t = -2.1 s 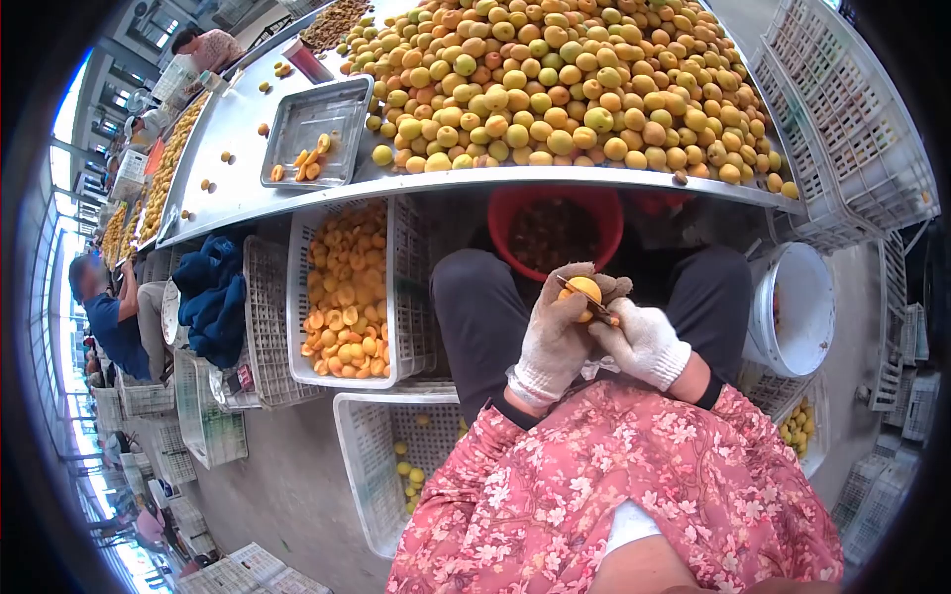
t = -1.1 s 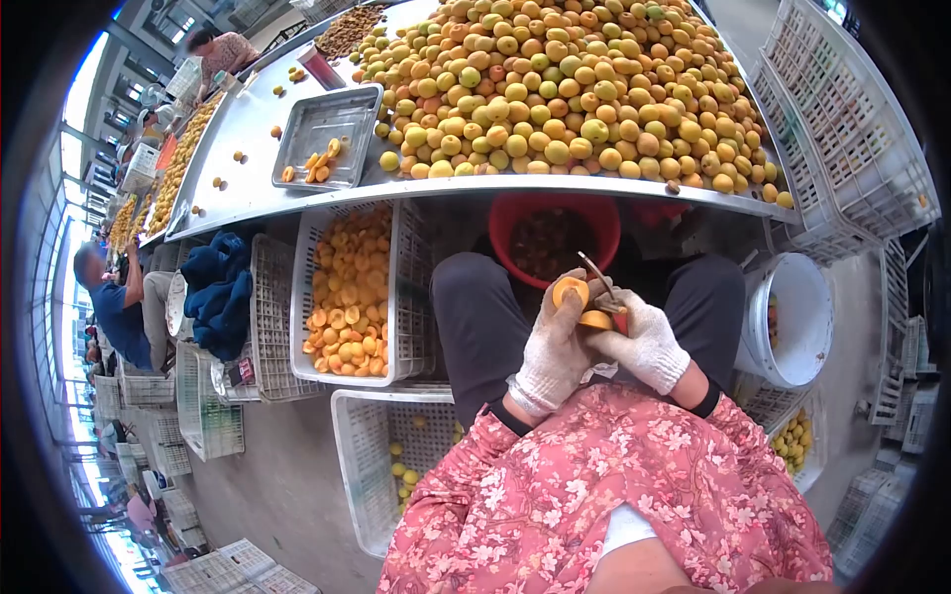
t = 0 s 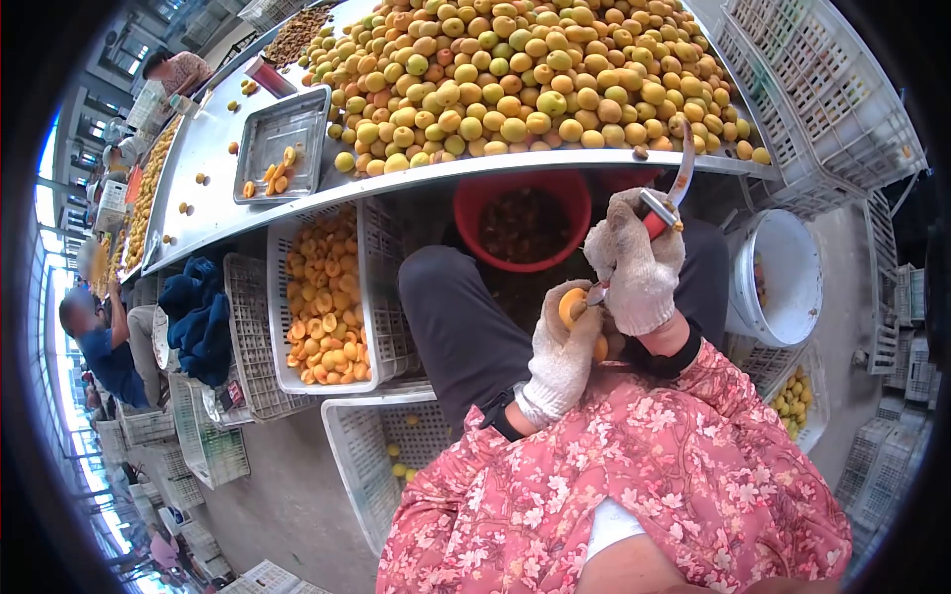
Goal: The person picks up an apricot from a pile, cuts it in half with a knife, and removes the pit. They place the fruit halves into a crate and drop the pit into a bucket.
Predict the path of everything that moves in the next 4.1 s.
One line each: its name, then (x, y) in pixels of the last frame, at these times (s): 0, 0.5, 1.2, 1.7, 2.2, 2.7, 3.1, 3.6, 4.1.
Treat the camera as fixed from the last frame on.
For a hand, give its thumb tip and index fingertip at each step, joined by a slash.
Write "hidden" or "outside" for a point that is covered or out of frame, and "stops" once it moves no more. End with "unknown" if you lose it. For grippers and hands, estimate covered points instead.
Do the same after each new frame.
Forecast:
curved knife with red handle: (664, 212) (664, 210) (672, 213) (628, 238) (653, 247) (824, 120) (765, 128) (738, 123) (707, 123)
orange apricot: (576, 313) (582, 321) (568, 282) (356, 318) hidden hidden hidden hidden hidden
yellow apricot: (743, 150) (743, 150) (743, 150) (743, 150) (743, 150) (743, 150) (743, 150) (730, 130) (679, 138)
left hand: (593, 310)/(588, 290) (599, 320)/(591, 297) (577, 274)/(583, 268) (329, 307)/(342, 302) (300, 283)/(317, 270) outside (665, 157)/(678, 167) (650, 179)/(657, 187) (619, 170)/(625, 152)
right hand: (612, 210)/(621, 197) (619, 209)/(619, 210) (648, 192)/(645, 197) (604, 234)/(606, 239) (628, 253)/(629, 251) (805, 118)/(807, 118) (759, 140)/(768, 134) (741, 145)/(749, 129) (689, 119)/(682, 116)

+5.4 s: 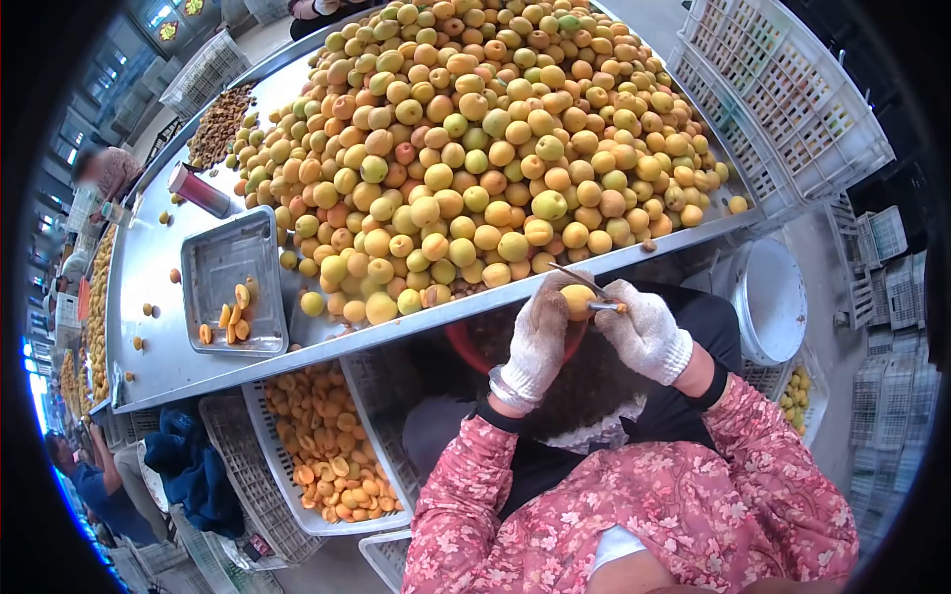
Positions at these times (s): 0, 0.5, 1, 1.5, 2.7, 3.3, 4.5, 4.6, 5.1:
curved knife with red handle: (605, 303) (586, 318) (565, 313) (565, 341) (562, 331) (557, 325) (560, 331) (561, 329) (551, 331)
yellow apricot: (575, 301) (560, 317) (544, 320) (527, 314) (533, 306) (517, 301) (533, 308) (533, 306) (526, 311)
left hand: (560, 290)/(585, 279) (545, 307)/(573, 308) (520, 301)/(550, 306) (481, 298)/(543, 303) (497, 304)/(547, 287) (500, 303)/(520, 274) (504, 304)/(553, 299) (505, 301)/(553, 299) (533, 309)/(535, 288)
right hand: (596, 317)/(599, 304) (573, 330)/(585, 321) (567, 311)/(565, 354) (555, 362)/(557, 343) (547, 348)/(552, 324) (545, 345)/(548, 333) (545, 344)/(552, 325) (546, 349)/(550, 331) (544, 350)/(547, 340)

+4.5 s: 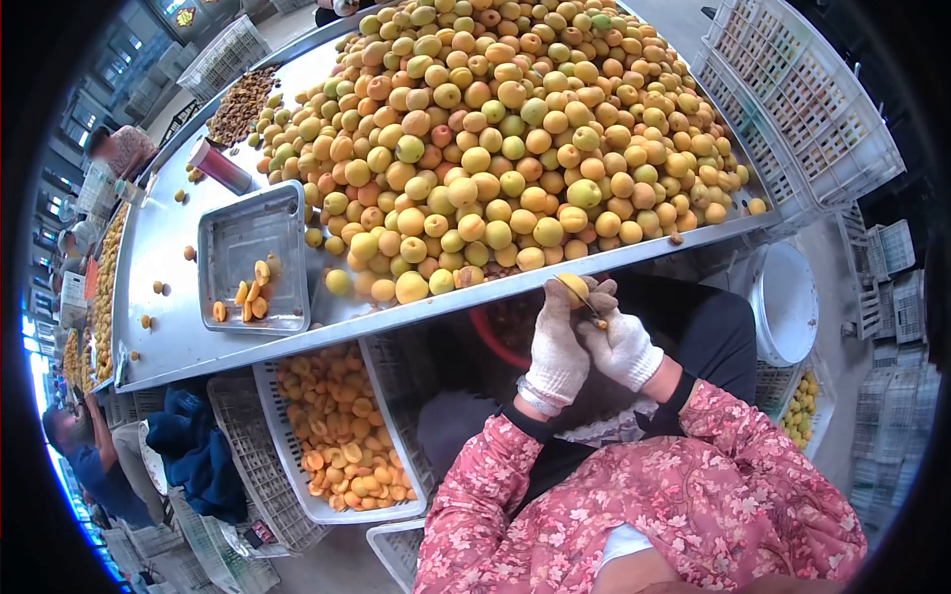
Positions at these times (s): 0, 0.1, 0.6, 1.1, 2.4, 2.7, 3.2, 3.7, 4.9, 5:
curved knife with red handle: (594, 315) (595, 313) (586, 314) (615, 325) (607, 317) (601, 317) (596, 321) (598, 317) stops
yellow apricot: (571, 290) (571, 287) (565, 292) (600, 306) (601, 300) (591, 304) stops
left hand: (545, 283)/(591, 281) (547, 280)/(591, 282) (574, 289)/(574, 270) (607, 305)/(610, 283) (611, 310)/(612, 284) (599, 315)/(604, 289) (589, 323)/(594, 293) stops
right hand: (580, 326)/(586, 309) (580, 331)/(585, 314) (579, 332)/(581, 324) (608, 343)/(615, 325) (601, 334)/(612, 281) (598, 333)/(599, 285) (591, 342)/(588, 290) (591, 338)/(590, 283) stops

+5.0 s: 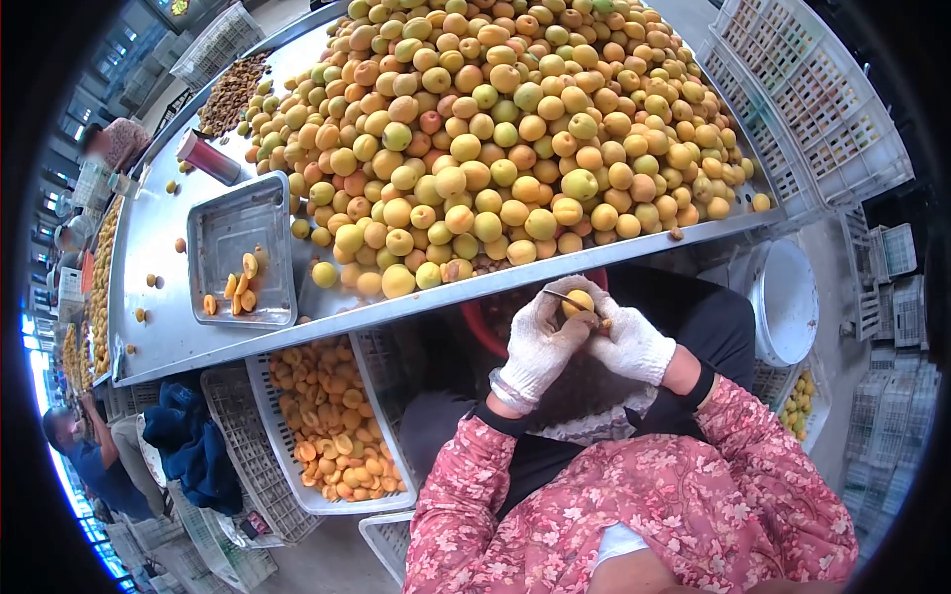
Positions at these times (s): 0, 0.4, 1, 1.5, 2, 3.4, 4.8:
curved knife with red handle: (596, 316) (605, 313) (592, 280) (568, 284) (584, 253) (616, 289) (659, 255)
left hand: (584, 319)/(585, 285) (586, 317)/(586, 285) (583, 302)/(589, 279) (554, 289)/(577, 277) (543, 279)/(576, 276) (562, 297)/(592, 306) (609, 330)/(583, 290)
right hand: (589, 338)/(582, 277) (591, 337)/(580, 284) (571, 282)/(595, 273) (548, 283)/(580, 288) (553, 267)/(570, 269) (589, 314)/(586, 303) (626, 243)/(624, 239)

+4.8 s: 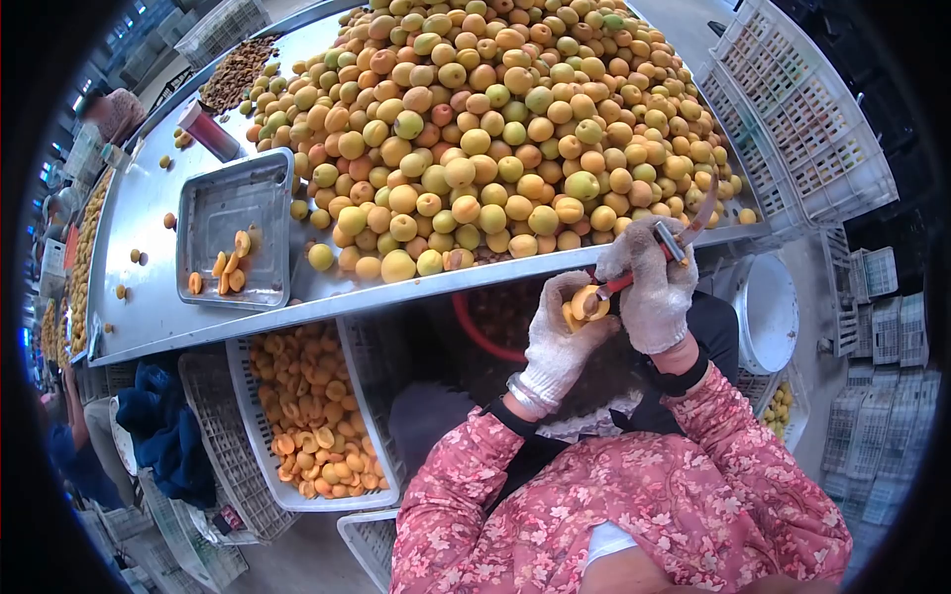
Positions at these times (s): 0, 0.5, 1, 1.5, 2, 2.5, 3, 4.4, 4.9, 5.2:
curved knife with red handle: (666, 245) (666, 245) (679, 232) (586, 303) (656, 347) (696, 363) (732, 157) (642, 262) (628, 271) (622, 273)
yellow apricot: (585, 306) (589, 314) (588, 311) (577, 337) (427, 374) hidden hidden hidden hidden hidden
yellow-orange apricot: hidden hidden hidden hidden hidden hidden hidden (605, 254) (606, 265) (601, 273)
left hand: (610, 321)/(586, 282) (609, 328)/(598, 297) (583, 293)/(593, 288) (568, 302)/(588, 310) (408, 366)/(409, 346) (494, 324)/(492, 309) (693, 215)/(694, 208) (609, 255)/(606, 232) (598, 248)/(610, 248) (592, 254)/(599, 260)
right hand: (636, 232)/(634, 230) (656, 218)/(646, 244) (665, 214)/(655, 236) (582, 313)/(580, 281) (641, 356)/(639, 352) (689, 391)/(685, 386) (725, 170)/(726, 157) (639, 277)/(633, 271) (619, 289)/(629, 281) (609, 283)/(614, 283)

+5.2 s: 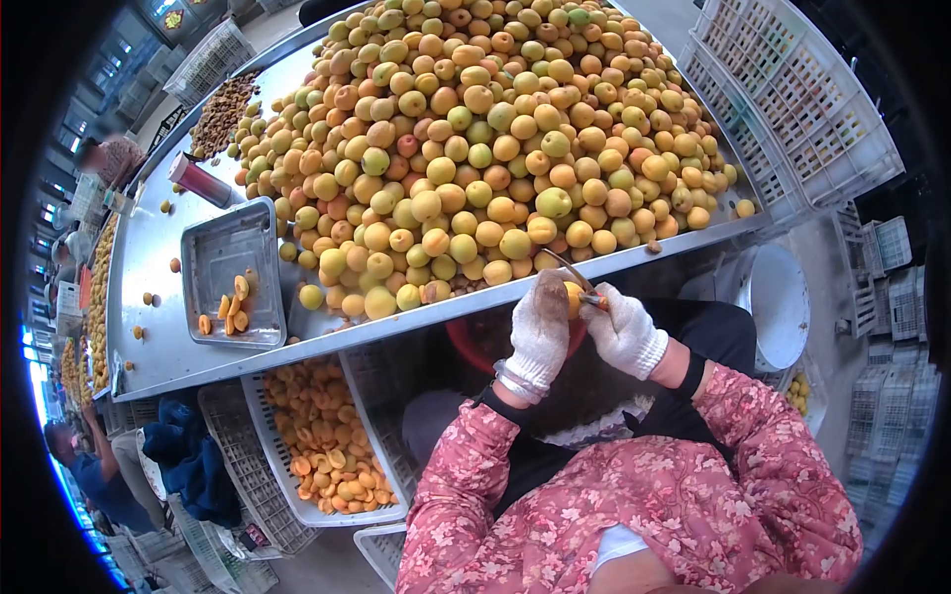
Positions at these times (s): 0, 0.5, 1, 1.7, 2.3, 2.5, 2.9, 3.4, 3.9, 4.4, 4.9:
curved knife with red handle: (593, 297) (589, 319) (585, 319) (587, 313) (578, 313) (576, 306) (575, 310) (573, 320) (576, 327) (591, 313) (587, 310)
yellow-orange apricot: (569, 300) (552, 300) (551, 300) (558, 289) (547, 290) (538, 282) (544, 284) (546, 295) (558, 305) (568, 298) (575, 297)
left hand: (554, 283)/(570, 283) (507, 276)/(570, 287) (505, 279)/(567, 288) (550, 285)/(575, 267) (519, 278)/(564, 262) (528, 281)/(547, 255) (518, 276)/(552, 259) (520, 277)/(562, 276) (544, 293)/(572, 286) (573, 293)/(577, 271) (582, 305)/(582, 274)
right hand: (577, 309)/(586, 307) (584, 342)/(587, 340) (580, 344)/(587, 336) (576, 333)/(577, 303) (567, 331)/(575, 323) (566, 327)/(573, 319) (566, 328)/(569, 316) (559, 332)/(557, 312) (574, 343)/(577, 359) (583, 331)/(596, 314) (581, 330)/(589, 284)

